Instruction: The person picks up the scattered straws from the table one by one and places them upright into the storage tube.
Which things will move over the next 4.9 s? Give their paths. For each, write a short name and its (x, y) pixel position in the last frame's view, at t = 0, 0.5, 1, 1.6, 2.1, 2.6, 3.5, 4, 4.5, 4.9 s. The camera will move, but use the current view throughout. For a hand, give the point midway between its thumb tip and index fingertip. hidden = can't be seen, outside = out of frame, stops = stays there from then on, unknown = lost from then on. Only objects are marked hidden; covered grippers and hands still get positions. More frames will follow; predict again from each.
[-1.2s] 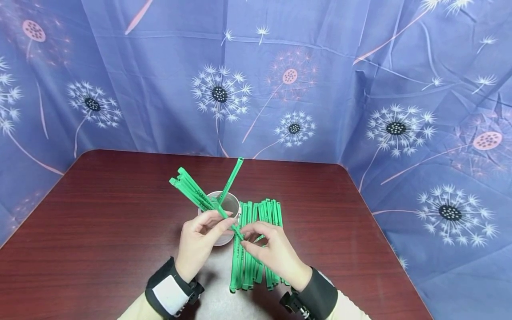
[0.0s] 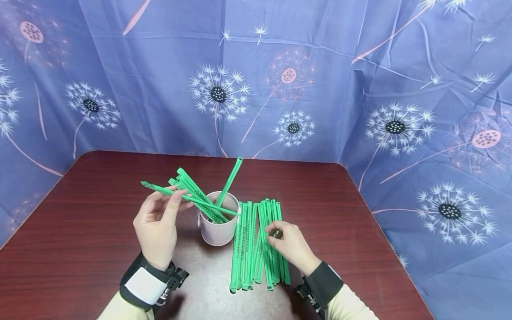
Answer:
green wrapped straw: (190, 199) (186, 197) (197, 206) (200, 208) hidden hidden hidden hidden hidden hidden
green wrapped straw: hidden hidden hidden (278, 242) (279, 242) (281, 240) (253, 211) (236, 230) (231, 226) (204, 202)
left hand: (182, 191) (178, 191) (194, 198) (200, 204) (199, 206) (201, 207) (224, 210) (232, 214) (226, 212) (200, 195)
right hand: (269, 237) (284, 239) (285, 239) (284, 241) (283, 252) (284, 248) (256, 229) (242, 241) (243, 242) (257, 237)

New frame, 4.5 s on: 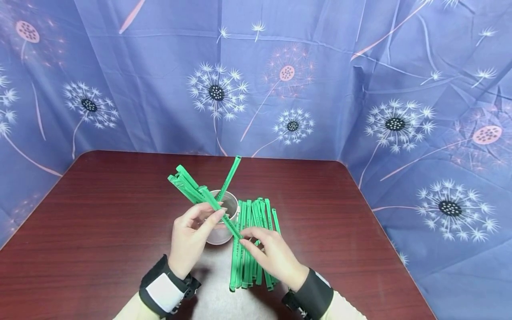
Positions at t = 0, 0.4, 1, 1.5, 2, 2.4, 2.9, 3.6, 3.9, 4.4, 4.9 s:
green wrapped straw: (230, 225) (201, 202) (189, 198) (196, 204) hidden hidden hidden hidden hidden hidden hidden
green wrapped straw: (282, 253) (282, 253) (282, 253) (283, 254) (285, 264) (282, 259) (254, 230) (233, 226) (219, 214) (190, 207) (177, 200)
left hand: (224, 211) (197, 194) (184, 191) (195, 199) (194, 204) (205, 210) (229, 218) (232, 222) (218, 213) (175, 197) (165, 194)
right hand: (242, 240) (256, 235) (277, 239) (281, 240) (281, 244) (276, 238) (256, 230) (247, 239) (250, 240) (256, 238) (266, 244)

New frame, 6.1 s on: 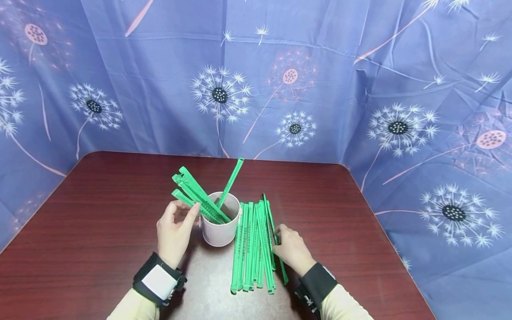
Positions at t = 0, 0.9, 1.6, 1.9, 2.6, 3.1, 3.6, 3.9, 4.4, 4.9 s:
green wrapped straw: (278, 244) (259, 227) (237, 235) (229, 227) (188, 203) (172, 200) (172, 199) (189, 205) (197, 205) hidden
left hand: (197, 207) (217, 215) (235, 223) (230, 218) (177, 193) (157, 189) (160, 188) (181, 195) (201, 207) (202, 210)
right hand: (277, 241) (265, 235) (247, 247) (248, 246) (271, 242) (277, 243) stops

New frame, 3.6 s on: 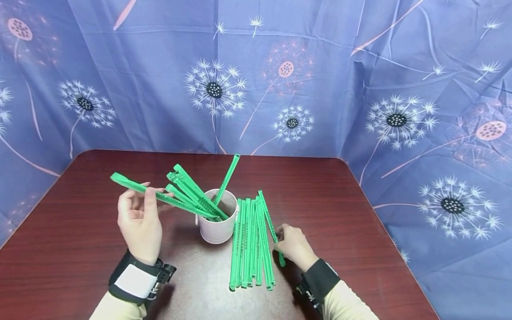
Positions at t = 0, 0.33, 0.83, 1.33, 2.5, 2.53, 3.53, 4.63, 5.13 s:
green wrapped straw: (166, 198) (184, 203) (193, 203) hidden hidden hidden hidden hidden hidden
green wrapped straw: (271, 228) (271, 228) (270, 228) (270, 225) (230, 222) (229, 222) (181, 196) (194, 202) hidden
left hand: (153, 187) (175, 194) (197, 205) (198, 208) (226, 208) (225, 208) (175, 189) (202, 208) (195, 209)
right hand: (278, 239) (278, 242) (277, 243) (275, 240) (246, 238) (246, 238) (262, 241) (271, 235) (273, 236)

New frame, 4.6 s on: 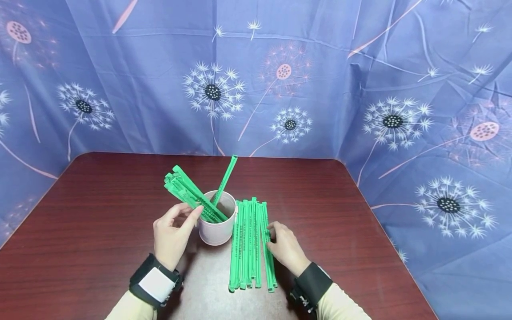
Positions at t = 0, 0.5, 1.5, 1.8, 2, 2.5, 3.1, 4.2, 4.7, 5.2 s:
green wrapped straw: (268, 245) (271, 246) (244, 228) (235, 232) (232, 234) (214, 218) (175, 199) (194, 209) stops
green wrapped straw: (266, 248) (268, 249) (266, 249) (266, 249) (266, 249) (266, 249) (266, 249) (268, 249) (269, 241) (242, 232)
left hand: (201, 209) (194, 210) (222, 213) (224, 213) (226, 217) (211, 210) (159, 190) (191, 204) (185, 206) (220, 214)
right hand: (270, 236) (272, 237) (246, 233) (240, 239) (239, 240) (241, 242) (257, 241) (268, 241) (271, 237) (245, 237)

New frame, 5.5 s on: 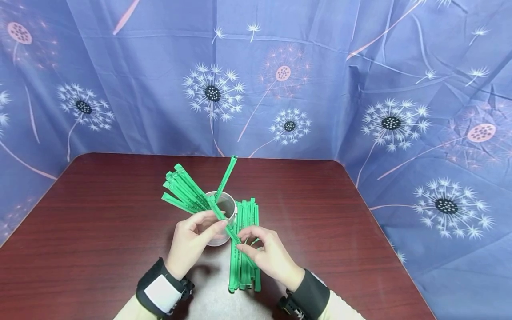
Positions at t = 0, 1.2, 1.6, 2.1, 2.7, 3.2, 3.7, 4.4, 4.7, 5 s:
green wrapped straw: (232, 235) (185, 203) (176, 203) (193, 206) hidden hidden hidden hidden hidden hidden
green wrapped straw: (257, 247) (257, 247) (259, 247) (263, 245) (264, 245) (254, 225) (231, 231) (215, 218) (194, 210) (166, 202)
left hand: (228, 220) (172, 195) (166, 196) (190, 204) (194, 210) (210, 217) (228, 222) (210, 212) (185, 203) (153, 198)
right hand: (239, 244) (253, 247) (257, 255) (264, 246) (265, 247) (258, 237) (240, 245) (242, 246) (243, 248) (249, 252)

